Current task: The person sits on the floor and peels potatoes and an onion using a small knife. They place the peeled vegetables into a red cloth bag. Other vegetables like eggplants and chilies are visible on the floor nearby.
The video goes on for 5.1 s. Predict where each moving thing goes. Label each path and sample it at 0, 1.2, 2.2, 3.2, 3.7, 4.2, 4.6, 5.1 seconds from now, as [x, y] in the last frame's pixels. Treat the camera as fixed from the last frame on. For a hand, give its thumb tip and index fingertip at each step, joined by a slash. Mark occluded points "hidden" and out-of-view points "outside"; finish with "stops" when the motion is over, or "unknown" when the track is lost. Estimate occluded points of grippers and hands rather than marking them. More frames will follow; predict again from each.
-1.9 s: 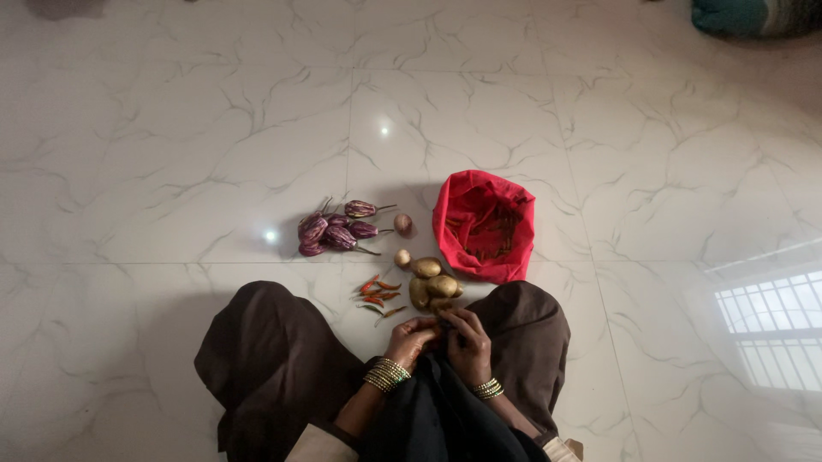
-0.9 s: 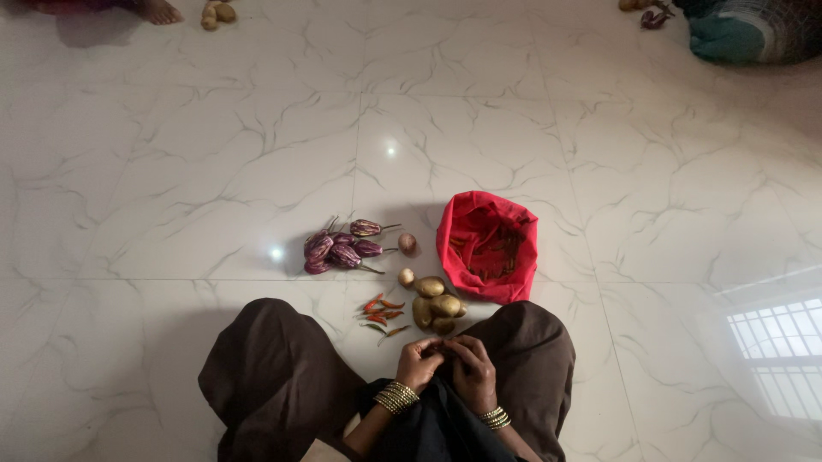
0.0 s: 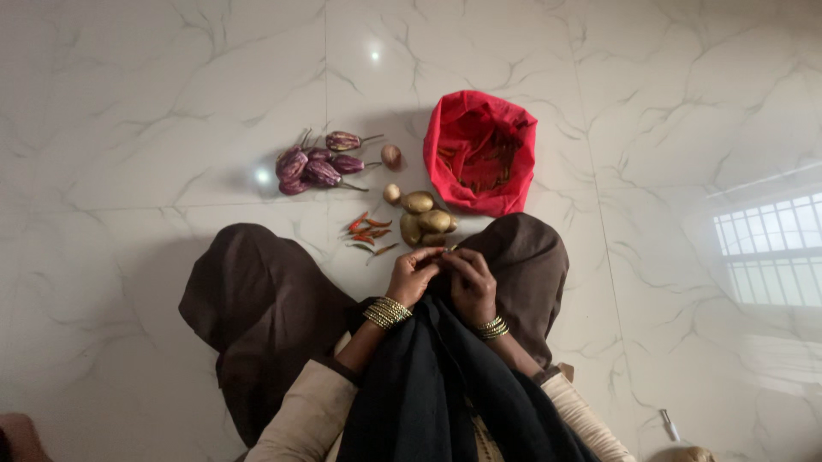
orange-red chili: [439, 255] [438, 251] [441, 253] [447, 250] [441, 250] [378, 224] [384, 225] hidden
small dark blue cloth: hidden [452, 259] hidden [452, 259] [455, 255] [467, 244] [481, 243] [535, 234]
left hand: [439, 268]/[445, 254] [441, 261]/[447, 248] [437, 263]/[444, 248] [444, 264]/[445, 248] [448, 259]/[454, 242] [373, 232]/[373, 226] [374, 211]/[368, 203] [490, 191]/[492, 188]
right hand: [458, 267]/[450, 253] [463, 266]/[453, 250] [460, 268]/[450, 252] [462, 264]/[451, 247] [466, 258]/[454, 243] [474, 250]/[469, 237] [480, 240]/[480, 229] [527, 223]/[530, 210]

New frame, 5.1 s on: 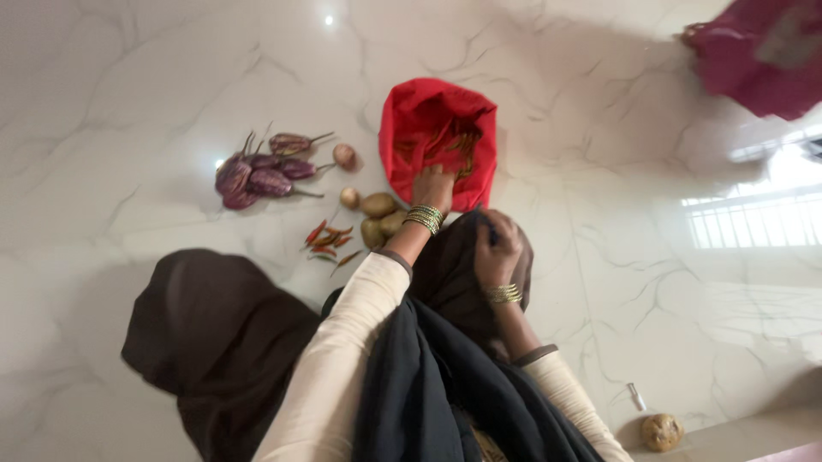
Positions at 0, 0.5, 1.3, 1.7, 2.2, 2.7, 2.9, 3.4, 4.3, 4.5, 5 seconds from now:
orange chili: hidden hidden [414, 226] [386, 259] [398, 248] [396, 249] [395, 249] [400, 249] [404, 245] [403, 246] [399, 263]
small dark blue cloth: [491, 232] [476, 224] [439, 232] hidden hidden hidden hidden hidden [398, 267] [396, 267] [401, 257]
left hand: [446, 184]/[448, 179] [437, 177]/[439, 177] [421, 232]/[421, 227] [384, 268]/[387, 260] [387, 272]/[391, 262] [385, 275]/[388, 264] [387, 275]/[391, 262] [387, 275]/[390, 257] [390, 274]/[395, 251] [394, 274]/[395, 258] [393, 274]/[397, 251]
right hand: [482, 221]/[484, 208] [475, 222]/[473, 206] [443, 231]/[441, 219] [404, 271]/[396, 258] [403, 278]/[391, 265] [400, 281]/[386, 269] [403, 280]/[390, 264] [405, 280]/[391, 266] [414, 271]/[398, 259] stops

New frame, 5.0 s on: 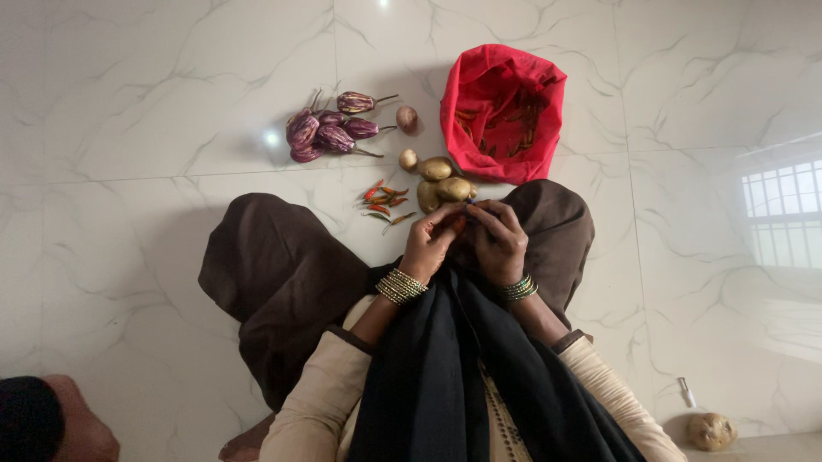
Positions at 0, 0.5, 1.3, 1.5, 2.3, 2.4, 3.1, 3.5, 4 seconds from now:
orange chili: [461, 218] [464, 199] [407, 208] [395, 210] stops
small dark blue cloth: [470, 207] [465, 211] [496, 199] [527, 174] [531, 155] [532, 158] [537, 168] [535, 175] [530, 175]
left hand: [456, 226]/[463, 205] [457, 223]/[462, 208] [397, 171]/[392, 164] [471, 168]/[468, 161] [530, 157]/[522, 143] [520, 149]/[520, 144] [522, 144]/[520, 144] [516, 153]/[517, 142] [522, 152]/[522, 142]
right hand: [480, 224]/[471, 207] [477, 225]/[465, 211] [502, 207]/[500, 192] [530, 174]/[532, 161] [538, 160]/[541, 148] [537, 162]/[541, 149] [544, 169]/[547, 156] [537, 177]/[541, 162] [538, 180]/[541, 164]

